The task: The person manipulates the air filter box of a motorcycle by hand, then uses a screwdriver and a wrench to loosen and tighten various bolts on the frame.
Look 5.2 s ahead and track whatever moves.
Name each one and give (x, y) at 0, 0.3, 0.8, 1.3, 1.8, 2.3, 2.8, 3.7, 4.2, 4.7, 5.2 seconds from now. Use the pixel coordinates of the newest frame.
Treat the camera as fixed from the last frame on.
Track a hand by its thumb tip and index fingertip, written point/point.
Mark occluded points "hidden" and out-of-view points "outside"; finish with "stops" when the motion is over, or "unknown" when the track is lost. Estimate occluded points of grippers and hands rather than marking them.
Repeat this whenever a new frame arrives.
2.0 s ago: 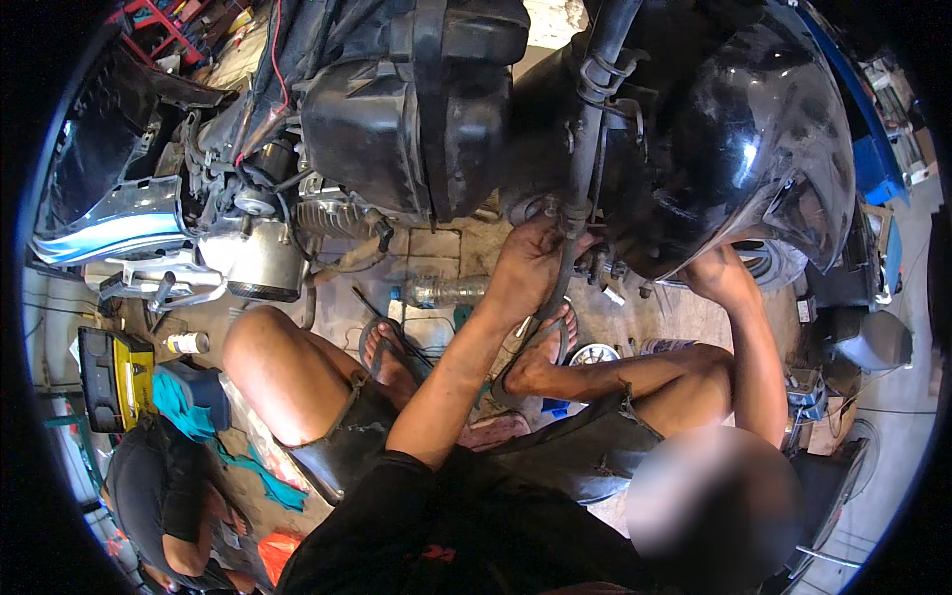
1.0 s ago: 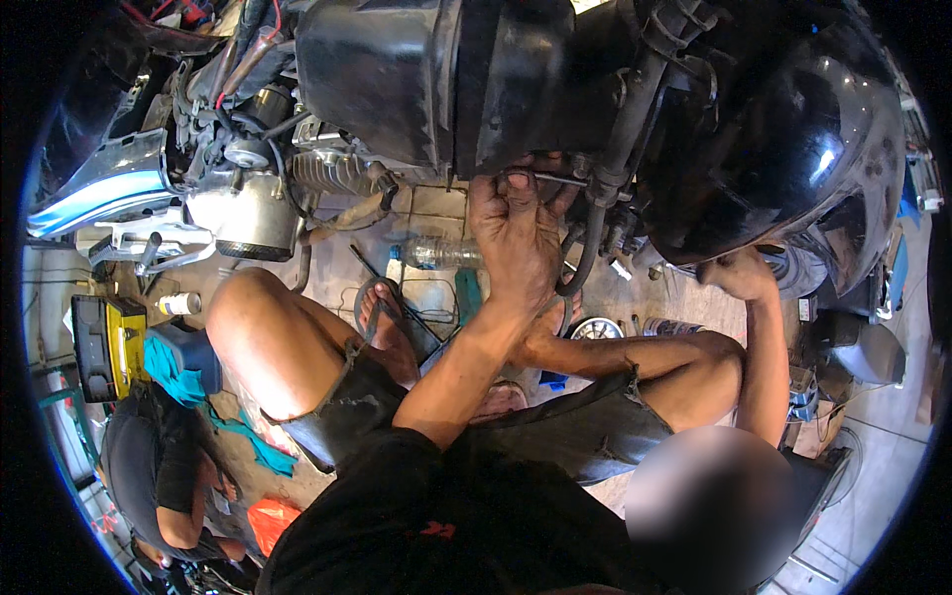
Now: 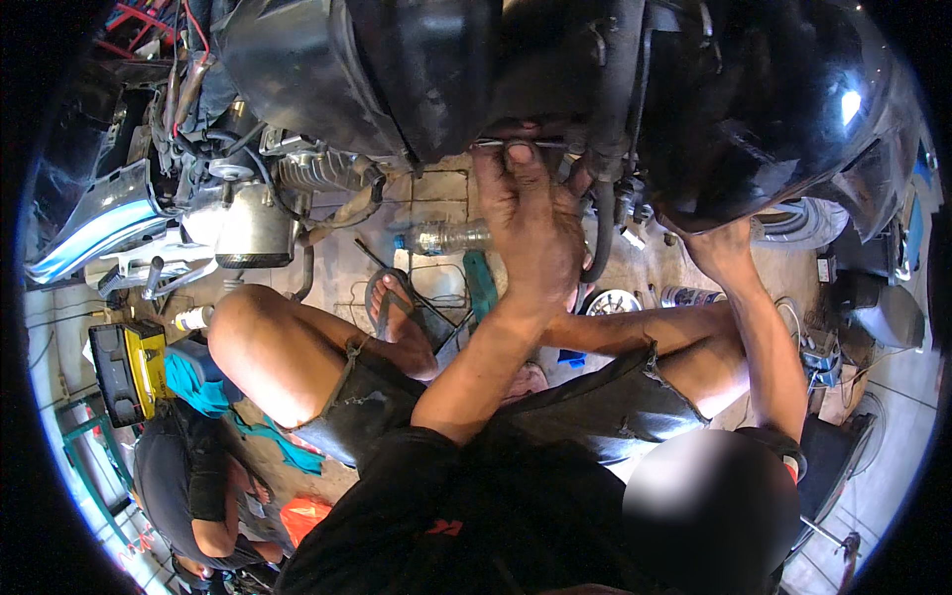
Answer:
slim metal wrench: (530, 144) (551, 159) (557, 140) (544, 131) (538, 134) (537, 137) (534, 136) (534, 136) (534, 135) (528, 134) (543, 135)
left hand: (522, 149)/(525, 124) (574, 160)/(574, 144) (539, 139)/(551, 121) (525, 128)/(537, 117) (511, 129)/(525, 115) (508, 135)/(528, 115) (510, 136)/(525, 118) (504, 137)/(511, 117) (494, 139)/(503, 109) (482, 141)/(490, 112) (596, 176)/(573, 146)
right hand: (666, 208)/(673, 170) (673, 206)/(686, 169) (683, 202)/(698, 166) (671, 195)/(689, 161) (669, 192)/(685, 162) (667, 180)/(682, 159) (670, 182)/(684, 162) (670, 186)/(693, 158) (670, 187)/(698, 155) (672, 191)/(710, 146) (671, 201)/(701, 167)

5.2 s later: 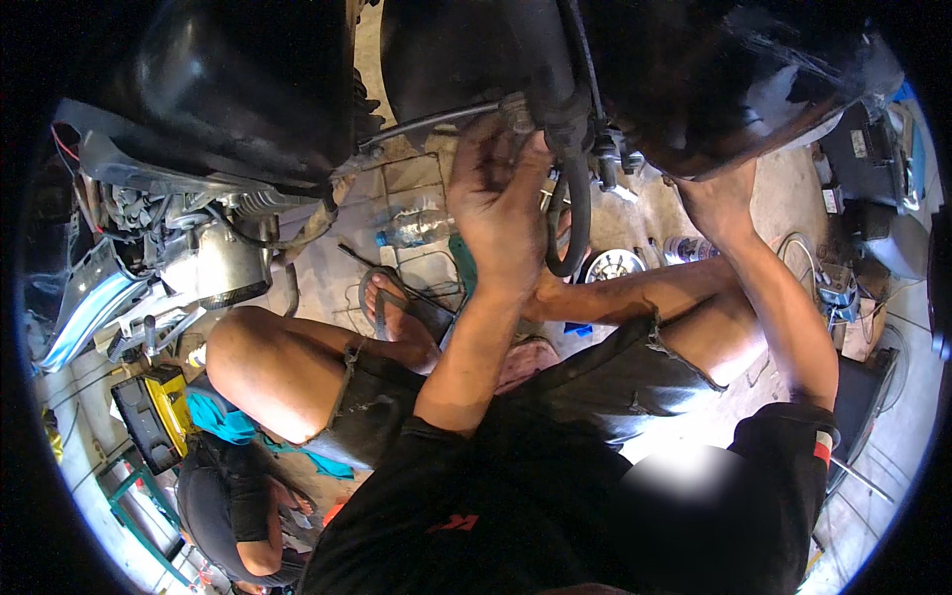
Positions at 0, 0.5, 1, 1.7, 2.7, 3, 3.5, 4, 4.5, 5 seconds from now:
left hand: (545, 142)/(512, 112) (598, 121)/(594, 108) (584, 107)/(569, 93) (582, 92)/(571, 69) (605, 107)/(598, 79) (602, 101)/(588, 70) (602, 107)/(595, 85) (597, 120)/(594, 88) (593, 108)/(585, 89) (587, 111)/(583, 97)
right hand: (648, 152)/(677, 107) (645, 147)/(677, 111) (648, 141)/(669, 106) (647, 126)/(659, 101) (652, 126)/(663, 101) (645, 133)/(675, 95) (652, 126)/(672, 97) (653, 125)/(670, 101) (652, 127)/(663, 102) (646, 198)/(683, 173)

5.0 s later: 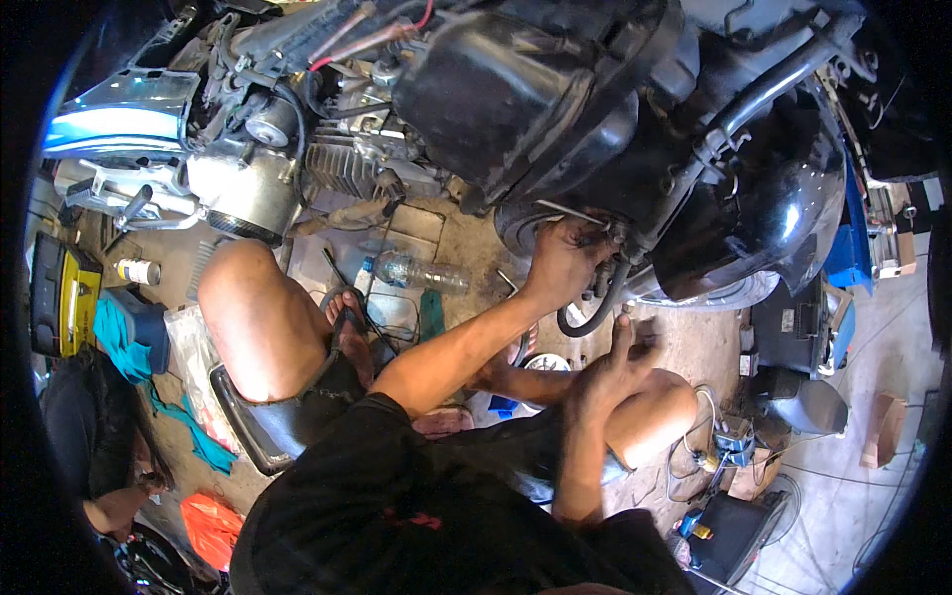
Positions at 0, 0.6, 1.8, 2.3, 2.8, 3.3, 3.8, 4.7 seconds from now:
left hand: (609, 239)/(610, 229) (600, 236)/(607, 231) (573, 214)/(570, 207) (553, 198)/(558, 194) (548, 198)/(549, 193) (548, 193)/(545, 196) (550, 188)/(548, 193) (537, 191)/(544, 193)
right hand: (620, 308)/(647, 300) (619, 257)/(626, 226) (640, 243)/(642, 220) (633, 244)/(640, 219) (630, 233)/(638, 215) (633, 238)/(639, 214) (616, 237)/(637, 213) (617, 235)/(637, 214)

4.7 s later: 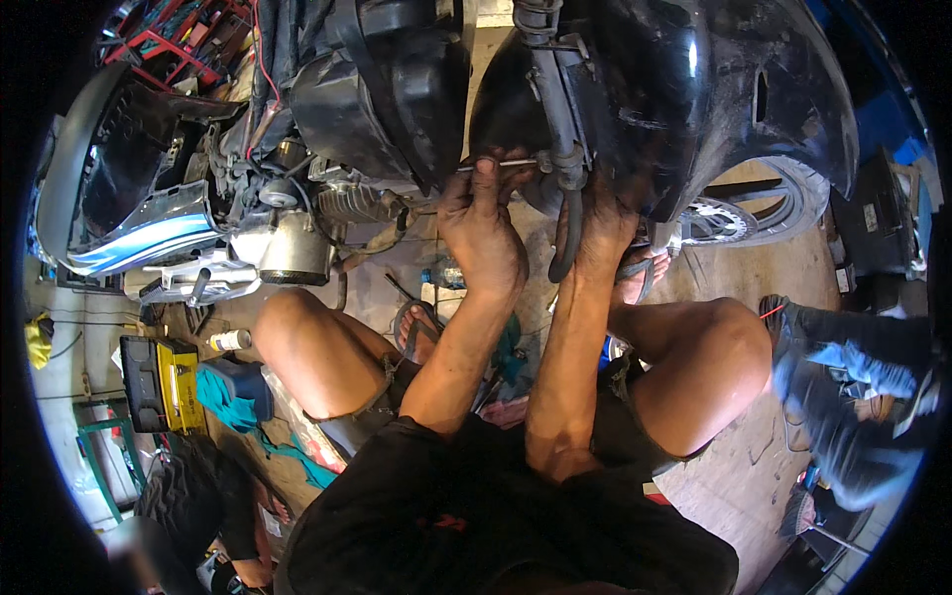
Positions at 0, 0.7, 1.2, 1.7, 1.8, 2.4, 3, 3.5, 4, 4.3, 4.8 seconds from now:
slim metal wrench: (498, 164) (500, 162) (500, 163) (507, 161) (512, 162) (521, 164) (525, 162) (523, 164) (517, 163) (523, 161) (513, 162)
left hand: (483, 159)/(501, 156) (474, 159)/(492, 155) (466, 161)/(483, 154) (493, 164)/(498, 153) (492, 164)/(499, 153) (489, 162)/(497, 156) (497, 162)/(498, 155) (492, 160)/(481, 152) (487, 156)/(474, 148) (487, 157)/(480, 150) (474, 162)/(469, 149)
right hand: (602, 169)/(623, 140) (602, 170)/(625, 141) (611, 167)/(619, 141) (614, 161)/(643, 137) (632, 174)/(628, 152) (631, 181)/(617, 157) (632, 181)/(623, 156) (623, 166)/(623, 145) (612, 158)/(614, 141) (630, 174)/(612, 145) (619, 161)/(604, 133)

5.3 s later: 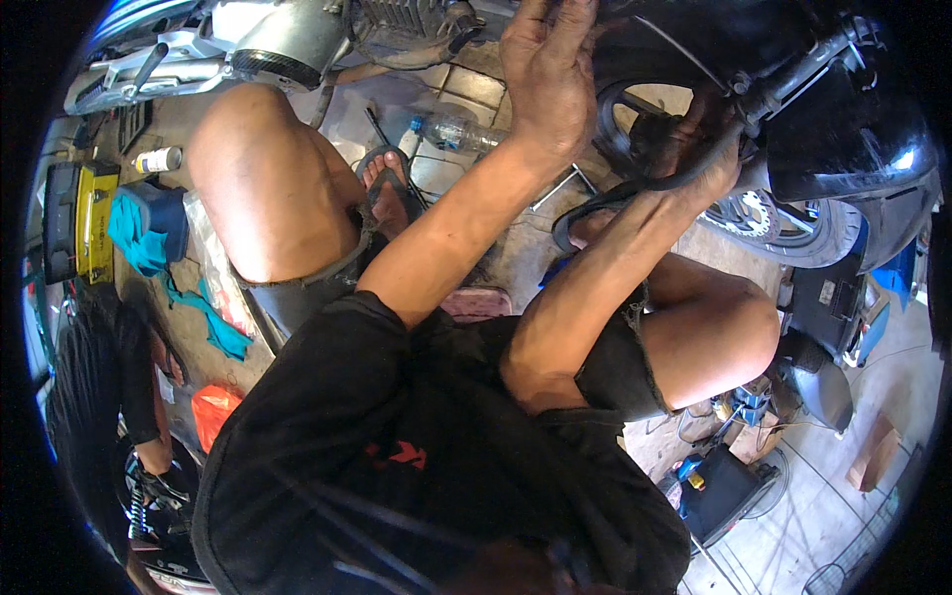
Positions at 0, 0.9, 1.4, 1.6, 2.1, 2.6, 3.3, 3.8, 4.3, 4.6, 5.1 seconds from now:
slim metal wrench: (680, 49) (683, 50) (650, 33) (639, 29) (630, 25) hidden hidden hidden hidden hidden hidden
black-handled screwdriver: hidden hidden hidden hidden hidden hidden hidden hidden hidden (704, 186) (774, 290)
motorcycle front wheel and fork with black fender: (855, 141) (855, 141) (855, 141) (855, 141) (855, 141) (855, 141) (796, 117) (777, 123) (831, 106) (800, 63) (822, 72)
left hand: outside (579, 3)/outside (578, 14)/outside (602, 20)/outside (605, 22)/outside (619, 37)/(600, 13) outside outside (573, 6)/outside (543, 4)/(552, 3) (563, 52)/(559, 36)
right hand: (726, 113)/(722, 92) (730, 113)/(743, 102) (719, 102)/(736, 92) (715, 103)/(735, 94) (713, 110)/(720, 92) (710, 146)/(710, 137) (692, 142)/(701, 132) (660, 139)/(660, 126) (709, 165)/(698, 156) (703, 196)/(719, 187) (762, 335)/(784, 298)

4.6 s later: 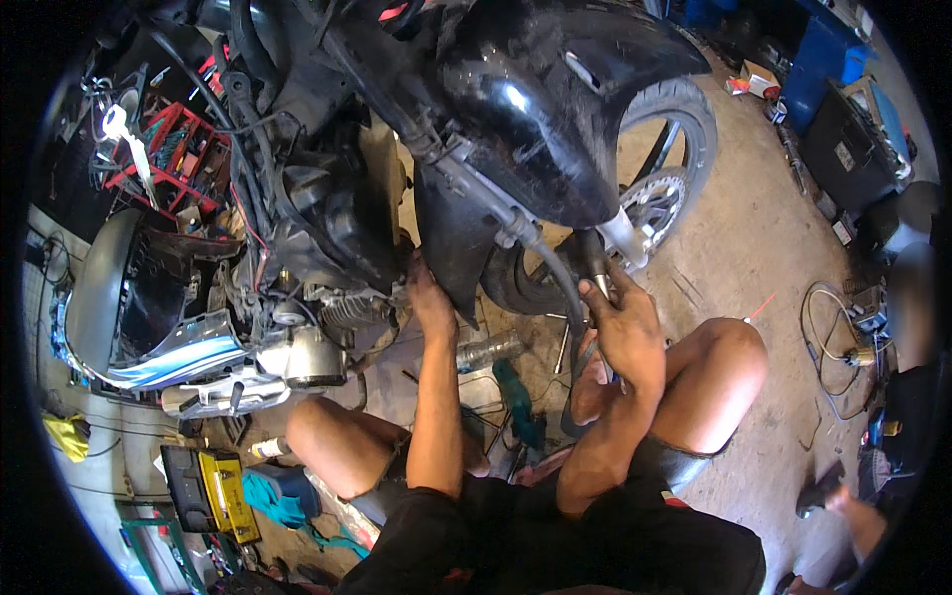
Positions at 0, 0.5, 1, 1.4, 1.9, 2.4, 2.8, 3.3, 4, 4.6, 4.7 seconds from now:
black-handled screwdriver: (598, 274) (623, 332) (571, 538) (587, 524) (587, 524) hidden hidden hidden hidden hidden hidden
left hand: (413, 262)/(425, 247) (438, 287)/(442, 268) (431, 283)/(436, 261) (457, 307)/(418, 272) (398, 283)/(420, 270) (421, 278)/(433, 271) (446, 235)/(459, 228) (490, 228)/(501, 226) (511, 237)/(524, 236) stops
right hand: (589, 289)/(608, 262) (616, 384)/(640, 327) (597, 554)/(580, 532) (660, 438)/(661, 432) (658, 376)/(661, 385) (664, 350)/(661, 343) (575, 274)/(568, 269) (566, 194)/(563, 189) (566, 213)/(552, 202) stops

